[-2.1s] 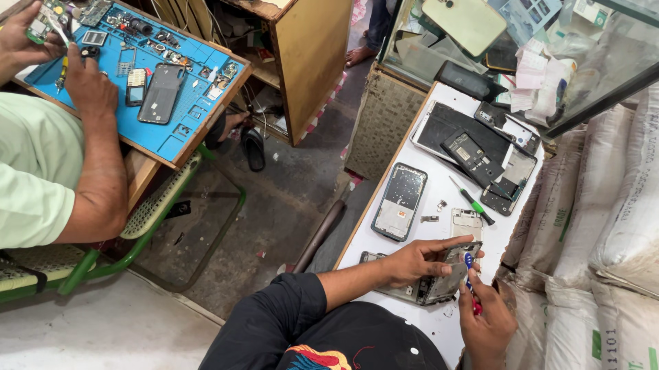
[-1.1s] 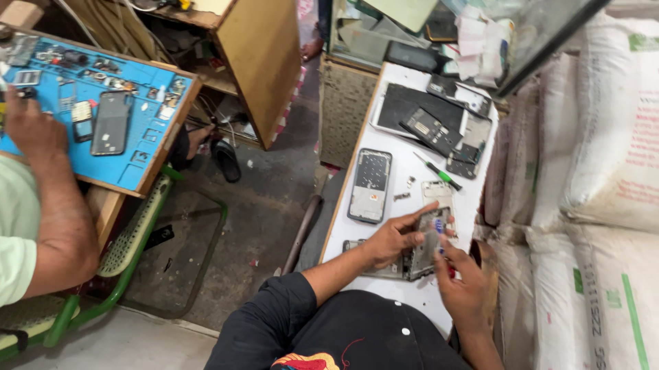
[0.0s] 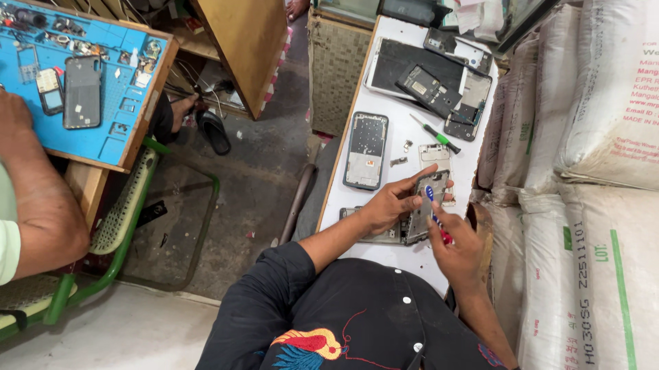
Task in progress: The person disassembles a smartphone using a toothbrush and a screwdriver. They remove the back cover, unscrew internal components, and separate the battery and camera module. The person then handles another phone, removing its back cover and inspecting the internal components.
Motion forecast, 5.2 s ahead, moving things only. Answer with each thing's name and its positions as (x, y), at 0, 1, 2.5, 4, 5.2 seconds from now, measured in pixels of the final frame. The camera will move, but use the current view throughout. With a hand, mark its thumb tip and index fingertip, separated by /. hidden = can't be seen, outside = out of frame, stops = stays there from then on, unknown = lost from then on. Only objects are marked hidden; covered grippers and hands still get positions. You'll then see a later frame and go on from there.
blue and red toothbrush: (438, 218) (448, 213) (431, 230) (438, 228) (411, 229)
gray phone display frame with black screen: (426, 207) (424, 208) (421, 212) (406, 211) (420, 202)
left hand: (419, 199)/(436, 168) (421, 201)/(437, 169) (414, 204)/(434, 172) (399, 186)/(416, 169) (397, 178)/(426, 157)
right hand: (429, 222)/(436, 202) (437, 217)/(445, 199) (422, 236)/(428, 217) (432, 230)/(435, 216) (415, 235)/(410, 211)

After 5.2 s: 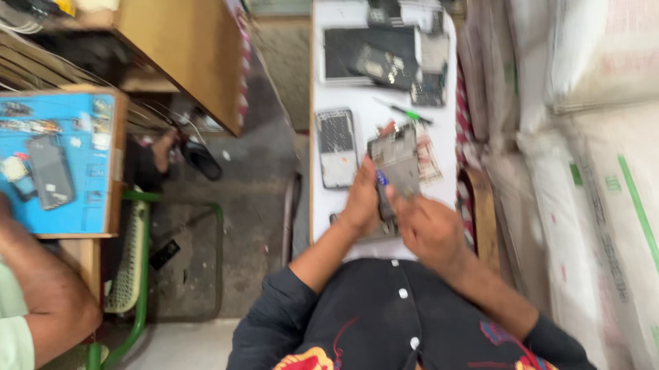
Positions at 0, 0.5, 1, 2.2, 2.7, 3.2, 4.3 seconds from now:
blue and red toothbrush: (395, 203) (394, 197) (439, 167) (415, 199) (428, 186) (407, 211) (424, 208)
gray phone display frame with black screen: (397, 173) (391, 173) (392, 164) (352, 144) (355, 146) (355, 148) (359, 153)
left hand: (364, 157)/(394, 124) (359, 166)/(391, 128) (371, 145)/(393, 126) (306, 134)/(369, 112) (305, 136)/(368, 115) (301, 141)/(360, 115) (309, 145)/(366, 124)
right hand: (403, 208)/(387, 186) (398, 203)/(389, 188) (427, 166)/(418, 154) (418, 201)/(415, 193) (422, 181)/(434, 202) (414, 216)/(406, 212) (417, 204)/(415, 193)

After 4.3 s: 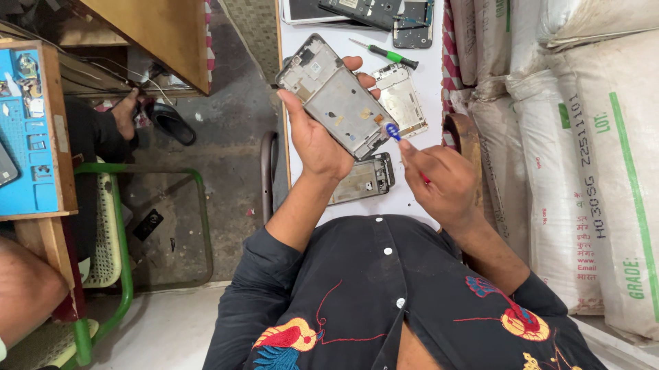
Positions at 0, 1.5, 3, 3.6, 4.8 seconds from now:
blue and red toothbrush: (411, 157) (409, 159) (422, 137) (418, 142) (414, 154)
gray phone display frame with black screen: (336, 98) (380, 147) (383, 154) (389, 151) (366, 149)
left hand: (276, 91)/(342, 61) (337, 125)/(383, 93) (350, 138)/(405, 99) (366, 136)/(412, 103) (335, 160)/(384, 103)
right hand: (403, 154)/(401, 141) (405, 160)/(399, 150) (417, 140)/(408, 130) (413, 148)/(408, 130) (401, 148)/(407, 148)

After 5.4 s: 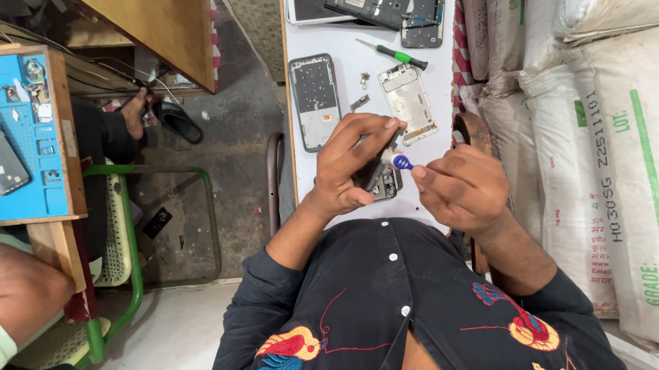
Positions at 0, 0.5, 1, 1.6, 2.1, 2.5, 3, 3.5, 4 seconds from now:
blue and red toothbrush: (427, 174) (430, 190) (445, 179) (435, 202) (448, 158) (455, 129) (444, 140) (398, 148) (408, 154)
gray phone display frame with black screen: (375, 162) (378, 166) (381, 173) (380, 174) (384, 159) (407, 156) (372, 145) (349, 144) (356, 149)
left hand: (370, 206)/(396, 124) (382, 222)/(400, 132) (395, 228)/(387, 128) (394, 230)/(384, 127) (396, 201)/(396, 119) (413, 188)/(415, 126) (339, 145)/(394, 105) (298, 114)/(358, 109) (325, 113)/(353, 113)
right hand: (416, 173)/(415, 169) (431, 195)/(419, 193) (440, 178)/(436, 175) (434, 205)/(431, 199) (440, 159)/(449, 158) (449, 148)/(459, 129) (436, 146)/(443, 140) (401, 153)/(385, 138) (409, 163)/(398, 148)

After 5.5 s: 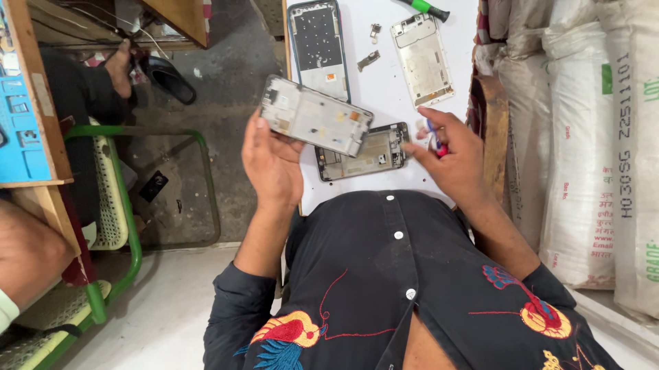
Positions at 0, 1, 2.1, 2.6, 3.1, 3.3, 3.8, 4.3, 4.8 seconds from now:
blue and red toothbrush: (438, 143) (409, 162) (413, 166) (408, 169) (423, 155) (422, 156) (416, 164) (406, 167) (461, 144)
gray phone display frame with black screen: (316, 116) (342, 146) (361, 156) (365, 156) (375, 147) (373, 151) (370, 154) (364, 151) (365, 148)
left hand: (259, 122)/(271, 99) (309, 163)/(295, 125) (343, 188)/(316, 142) (341, 187)/(329, 138) (355, 178)/(342, 129) (356, 179)/(342, 131) (350, 182)/(341, 132) (341, 181)/(333, 128) (339, 175)/(330, 128)
right hand: (403, 144)/(420, 106) (379, 185)/(382, 121) (395, 178)/(387, 133) (396, 181)/(385, 134) (409, 166)/(400, 125) (404, 175)/(398, 124) (398, 173)/(392, 129) (395, 176)/(390, 123) (422, 142)/(427, 122)

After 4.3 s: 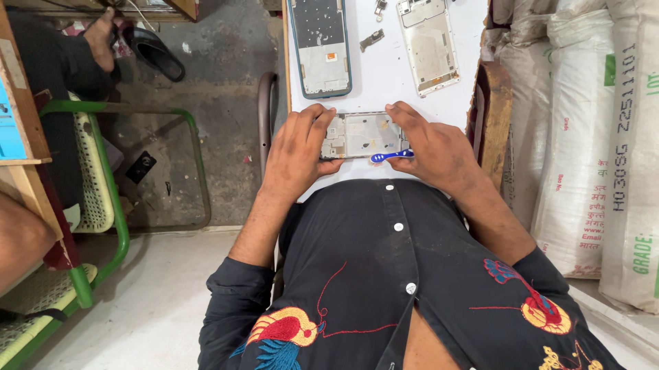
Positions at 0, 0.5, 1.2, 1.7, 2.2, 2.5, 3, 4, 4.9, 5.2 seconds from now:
blue and red toothbrush: (406, 154) (463, 132) (450, 101) (451, 103) (446, 105) (444, 103) (455, 110) hidden hidden hidden
gray phone display frame with black screen: (362, 136) (363, 133) (360, 137) (360, 137) (360, 136) (358, 134) (359, 134) (378, 130) stops
white phone frame: (428, 47) (428, 47) (430, 43) (429, 52) (425, 58) (423, 61) (422, 73) hidden (395, 92) (384, 106)
left hand: (337, 167)/(332, 111) (335, 160)/(328, 110) (339, 167)/(324, 110) (345, 170)/(322, 109) (342, 163)/(320, 109) (337, 154)/(318, 107) (334, 143)/(320, 107) (354, 113)/(344, 89) (374, 112)/(347, 54) (357, 139)/(328, 77)
right hand: (393, 163)/(391, 108) (423, 129)/(430, 108) (417, 101)/(465, 59) (419, 108)/(467, 60) (416, 115)/(462, 72) (418, 115)/(460, 75) (420, 120)/(454, 79) (429, 93)/(428, 78) (430, 103)/(418, 91) (429, 127)/(421, 78)

